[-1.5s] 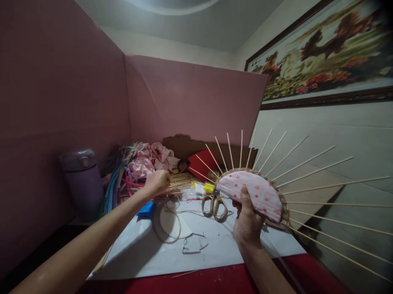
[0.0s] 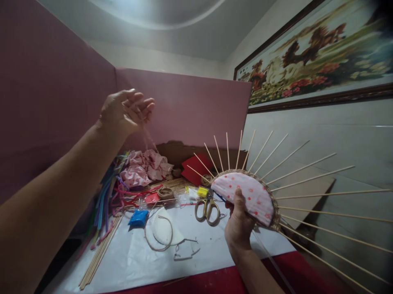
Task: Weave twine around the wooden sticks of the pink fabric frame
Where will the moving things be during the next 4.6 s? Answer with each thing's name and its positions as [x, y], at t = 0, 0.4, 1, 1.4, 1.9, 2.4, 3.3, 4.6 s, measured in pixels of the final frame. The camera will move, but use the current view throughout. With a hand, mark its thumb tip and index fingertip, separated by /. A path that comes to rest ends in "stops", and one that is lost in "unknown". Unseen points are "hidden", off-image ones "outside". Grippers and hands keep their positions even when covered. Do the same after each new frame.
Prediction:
pink polka-dot semicircle frame with wooden sticks: [244, 194] [244, 195] [244, 194] [244, 195] [231, 188] [222, 190] stops
loose length of jute twine: [165, 204] [165, 204] [164, 214] [163, 219] [172, 222] [195, 221] [195, 218] [194, 221]
left hand: [137, 93]/[145, 95] [160, 118]/[160, 121] [180, 182]/[175, 183] [177, 187]/[178, 188] [194, 198]/[195, 191] [205, 212]/[209, 216] [202, 198]/[199, 196] [202, 219]/[205, 234]
right hand: [239, 192]/[243, 187] [239, 192]/[243, 188] [238, 192]/[243, 187] [239, 191]/[245, 187] [237, 189]/[228, 188] [228, 190]/[219, 189] [226, 189]/[219, 191] [233, 188]/[220, 187]

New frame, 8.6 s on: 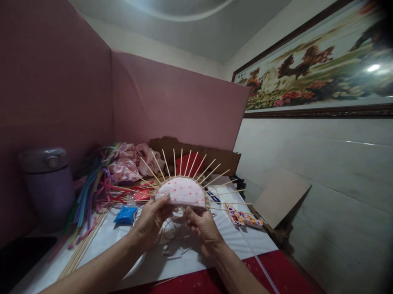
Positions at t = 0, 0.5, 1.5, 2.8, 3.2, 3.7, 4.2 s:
pink polka-dot semicircle frame with wooden sticks: [181, 193] [179, 197] [181, 196] [187, 192] [187, 193] [188, 191] [191, 193]
loose length of jute twine: [173, 223] [177, 229] [174, 231] [180, 226] [182, 225] [183, 223] [179, 227]
left hand: [173, 195]/[173, 195] [175, 201]/[175, 201] [179, 203]/[179, 202] [177, 200]/[181, 190] [176, 200]/[181, 192] [177, 201]/[182, 197] [183, 208]/[189, 211]
right hand: [188, 205]/[187, 209] [182, 211]/[173, 220] [181, 226]/[187, 230] [195, 200]/[194, 205] [192, 202]/[194, 206] [199, 198]/[195, 205] [202, 197]/[201, 202]

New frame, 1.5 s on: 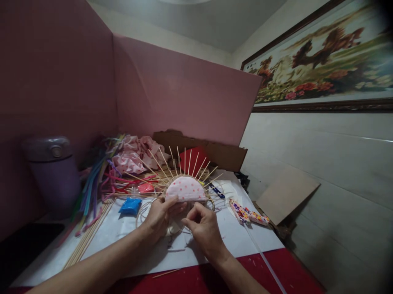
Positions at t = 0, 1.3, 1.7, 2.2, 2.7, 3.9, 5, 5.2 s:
pink polka-dot semicircle frame with wooden sticks: [185, 189] [192, 186] [192, 186] [193, 185] [195, 187] [214, 177] [237, 175] [238, 175]
loose length of jute twine: [177, 224] [183, 219] [185, 218] [186, 216] [183, 220] [181, 209] [181, 199] [182, 198]
ball of jute twine: hidden hidden hidden hidden hidden hidden [167, 141] [171, 132]
left hand: [182, 197]/[183, 196] [180, 193]/[185, 183] [180, 193]/[185, 185] [181, 194]/[186, 191] [187, 202]/[193, 205] [178, 195]/[184, 189] [167, 135]/[168, 134] [170, 126]/[172, 126]
right hand: [184, 219]/[190, 223] [200, 194]/[199, 199] [197, 196]/[198, 200] [204, 193]/[199, 199] [207, 191]/[205, 196] [225, 187]/[223, 193] [242, 182]/[240, 186] [242, 182]/[241, 187]

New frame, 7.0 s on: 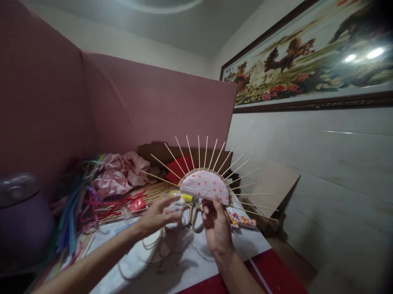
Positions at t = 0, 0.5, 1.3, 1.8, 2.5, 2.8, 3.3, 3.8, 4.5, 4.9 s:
pink polka-dot semicircle frame with wooden sticks: [205, 185] [180, 202] [155, 206] [157, 214] [161, 228] [160, 233] stops
loose length of jute twine: [170, 229] [177, 239] [176, 241] [180, 239] [185, 250] [183, 248] [185, 251] [179, 233] [179, 244] [176, 247]
left hand: [181, 214]/[183, 198] [179, 207]/[185, 202] [156, 210]/[156, 207] unknown
right hand: [214, 197]/[212, 199] [193, 209]/[192, 212] [185, 213]/[182, 226] [183, 216]/[181, 229] [186, 214]/[183, 229] [205, 202]/[194, 227] [210, 205]/[192, 233] [207, 204]/[200, 216] [196, 212]/[188, 219] [177, 234]/[178, 228]

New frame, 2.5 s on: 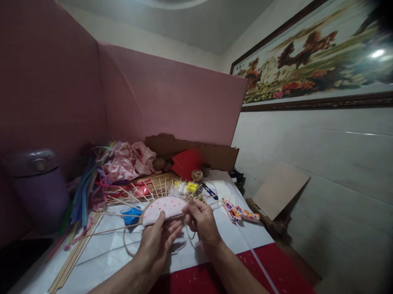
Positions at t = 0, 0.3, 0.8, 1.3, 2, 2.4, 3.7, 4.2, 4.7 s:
loose length of jute twine: [187, 230] [186, 227] [187, 231] [182, 214] [181, 225] [179, 227] stops
left hand: [170, 215]/[171, 216] [178, 220]/[181, 208] [192, 224]/[191, 232] [169, 209]/[164, 219] [180, 226]/[175, 238] [178, 215]/[177, 233] [177, 233]/[178, 226] [180, 232]/[178, 228] [181, 224]/[178, 222]
right hand: [189, 198]/[186, 212] [209, 188]/[196, 210] [214, 190]/[195, 214] [211, 189]/[203, 201] [200, 196]/[192, 203] [180, 214]/[181, 210] [180, 219]/[183, 215] [181, 219]/[184, 212] [179, 217]/[182, 212]

